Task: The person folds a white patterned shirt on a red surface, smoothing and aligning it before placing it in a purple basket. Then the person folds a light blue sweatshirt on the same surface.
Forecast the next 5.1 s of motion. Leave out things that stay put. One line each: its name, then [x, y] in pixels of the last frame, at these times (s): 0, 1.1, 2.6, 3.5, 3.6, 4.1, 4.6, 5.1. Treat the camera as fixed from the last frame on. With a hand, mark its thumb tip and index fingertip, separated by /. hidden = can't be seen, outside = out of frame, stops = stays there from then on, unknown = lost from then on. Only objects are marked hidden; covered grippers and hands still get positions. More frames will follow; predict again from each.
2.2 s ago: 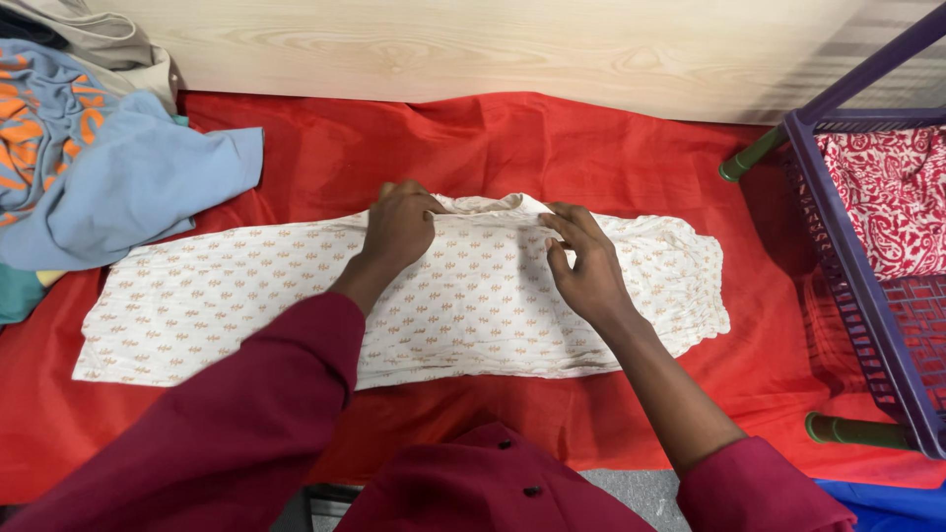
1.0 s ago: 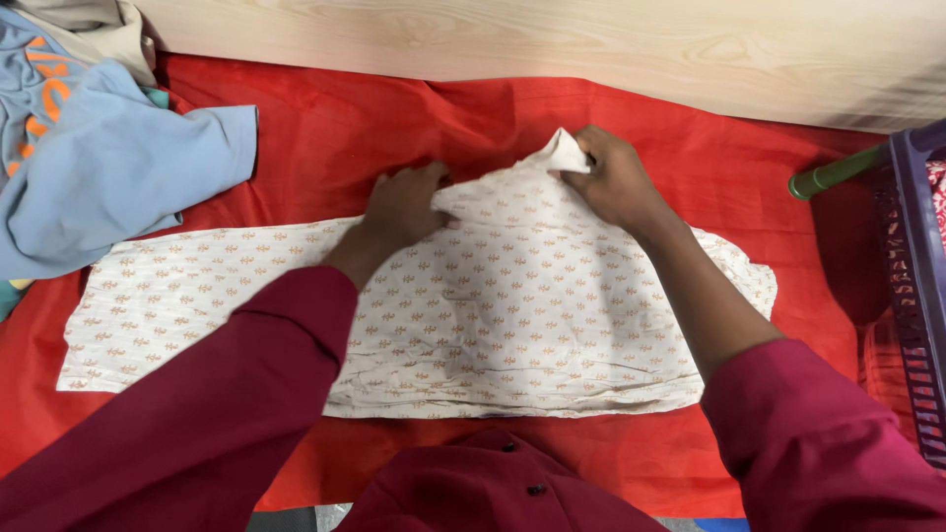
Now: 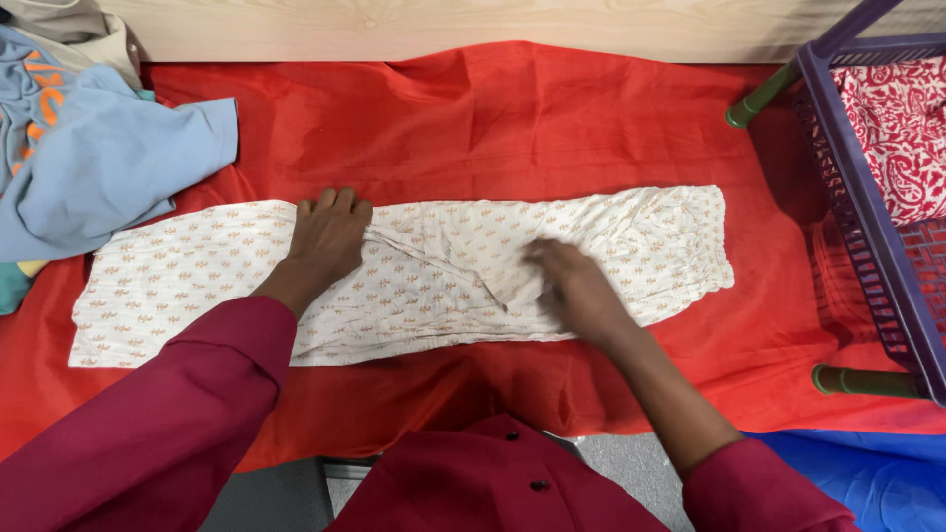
left hand: [347, 237]/[359, 221] [318, 245]/[331, 214] [118, 265]/[113, 249] [369, 224]/[353, 193] [328, 229]/[306, 197] [274, 238]/[244, 207] [311, 253]/[280, 217] [236, 260]/[203, 235]
right hand: [551, 297]/[528, 262] [521, 250]/[510, 224] [494, 277]/[495, 238] [421, 264]/[423, 227] [432, 247]/[433, 230] [580, 211]/[600, 183] [628, 227]/[643, 199] [619, 217]/[639, 190]

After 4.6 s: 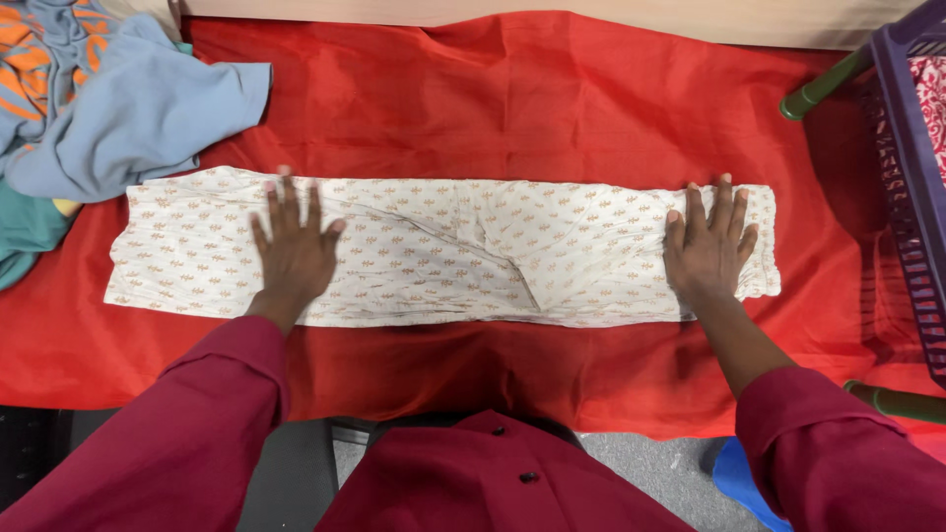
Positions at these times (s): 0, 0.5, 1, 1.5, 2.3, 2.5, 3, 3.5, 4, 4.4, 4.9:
white patterned garment: [451, 251] [451, 251] [451, 251] [430, 257] [476, 265] [511, 256] [565, 245] stops
left hand: [339, 219]/[311, 181] [266, 221]/[235, 193] [248, 209]/[249, 172] [186, 208]/[149, 199] [324, 199]/[318, 166] [385, 239]/[397, 225] [404, 229]/[391, 186] [403, 237]/[392, 192] [392, 231]/[385, 188] stops
right hand: [673, 216]/[691, 187] [663, 205]/[688, 178] [305, 277]/[299, 244] [296, 219]/[297, 176] [338, 146]/[338, 163] [388, 178]/[388, 186] [456, 216]/[464, 205] [431, 224]/[433, 190] [399, 237]/[422, 189] [384, 241]/[405, 191] [395, 248]/[416, 197]

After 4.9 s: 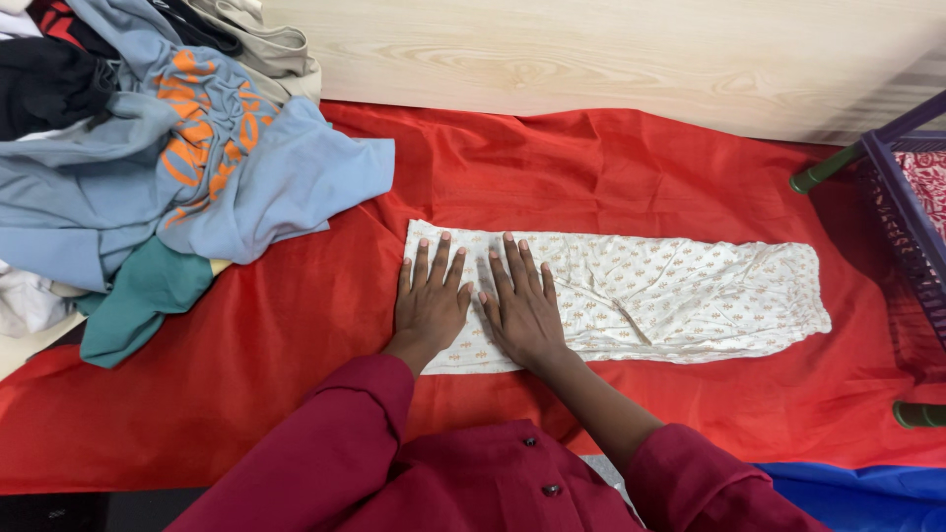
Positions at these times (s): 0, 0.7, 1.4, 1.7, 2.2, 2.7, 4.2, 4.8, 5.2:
white patterned garment: [609, 297] [609, 297] [609, 297] [609, 297] [608, 293] [621, 290] [538, 302] [514, 306] [551, 307]
left hand: [471, 286]/[461, 248] [514, 276]/[500, 245] [711, 286]/[695, 260] [746, 307]/[742, 269] [735, 315]/[730, 277] [752, 299]/[742, 278] [635, 265]/[609, 250] [567, 271]/[546, 259] [658, 241]/[663, 243]
right hand: [481, 297]/[496, 255] [551, 286]/[554, 257] [767, 306]/[781, 285] [802, 307]/[827, 287] [799, 300]/[810, 297] [806, 285]/[816, 285] [723, 291]/[723, 269] [628, 298]/[635, 268] [667, 279]/[687, 254]

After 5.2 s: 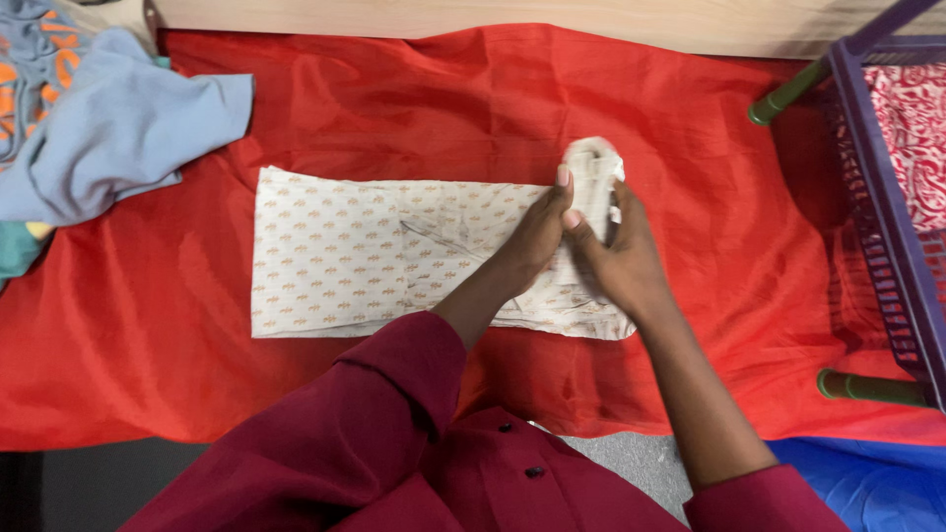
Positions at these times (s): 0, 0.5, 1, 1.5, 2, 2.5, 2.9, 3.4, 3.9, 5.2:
white patterned garment: [443, 254] [501, 253] [515, 250] [536, 256] [569, 252] [580, 252] [582, 241] [590, 237] [577, 225] [577, 225]
left hand: [566, 172]/[586, 175] [598, 201]/[597, 199] [310, 238]/[255, 231] [320, 216]/[315, 205] [457, 241]/[463, 224] [461, 226]/[415, 221] [438, 207]/[411, 197] [477, 215]/[473, 192] [492, 244]/[467, 193] [486, 229]/[477, 187]
right hand: [574, 216]/[606, 186] [742, 232]/[776, 199] [516, 251]/[522, 213] [420, 233]/[429, 213] [495, 205]/[486, 208] [524, 226]/[525, 224] [523, 226]/[527, 219] [529, 226]/[546, 198] [541, 211]/[559, 173] [515, 251]/[533, 211]

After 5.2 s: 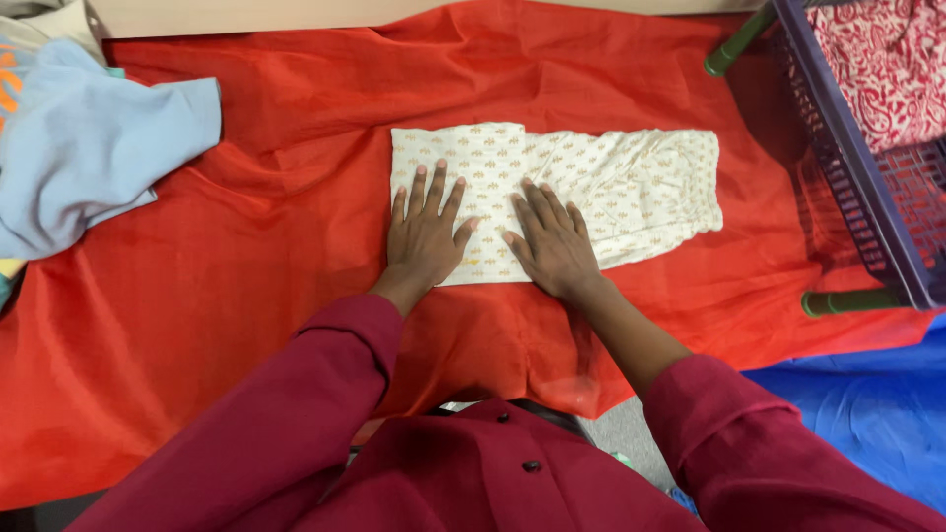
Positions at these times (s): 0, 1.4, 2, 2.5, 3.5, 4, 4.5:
white patterned garment: [550, 198] [550, 198] [566, 207] [603, 199] [649, 199] stops
left hand: [475, 219]/[460, 178] [548, 175]/[539, 152] [447, 209]/[398, 201] [513, 165]/[503, 140] [646, 187]/[627, 148] [646, 185]/[630, 142] [657, 180]/[646, 138]
right hand: [508, 237]/[519, 196] [685, 182]/[694, 149] [627, 203]/[628, 167] [581, 166]/[575, 148] [719, 161]/[709, 162] [712, 145]/[729, 105] [674, 151]/[679, 119]

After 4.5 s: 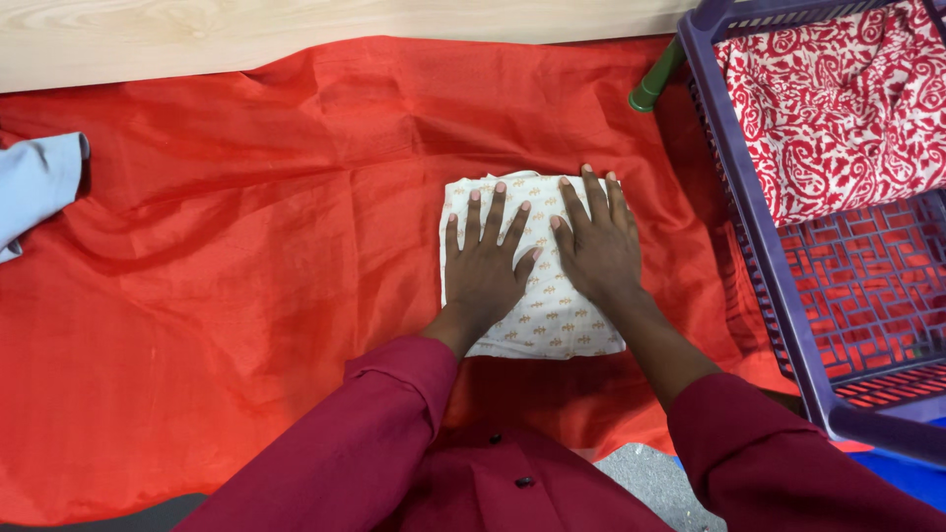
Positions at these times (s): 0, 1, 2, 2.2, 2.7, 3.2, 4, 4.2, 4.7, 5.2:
white patterned garment: [537, 266] [539, 283] [464, 295] [461, 298] [464, 291] [464, 291] [480, 301] [484, 291] [514, 293] [515, 292]
left hand: [537, 253]/[526, 203] [484, 238]/[487, 232] [371, 358]/[403, 348] [386, 325]/[411, 309] [471, 315]/[462, 256] [479, 315]/[467, 255] [418, 249]/[397, 248] [415, 226]/[408, 224] [434, 269]/[428, 243] [443, 258]/[402, 222]
right hand: [555, 222]/[566, 181] [598, 229]/[593, 225] [582, 357]/[532, 337] [567, 319]/[539, 302] [465, 290]/[479, 243] [477, 284]/[504, 234] [527, 275]/[539, 268] [537, 266]/[541, 248] [588, 221]/[614, 189] [576, 292]/[624, 301]

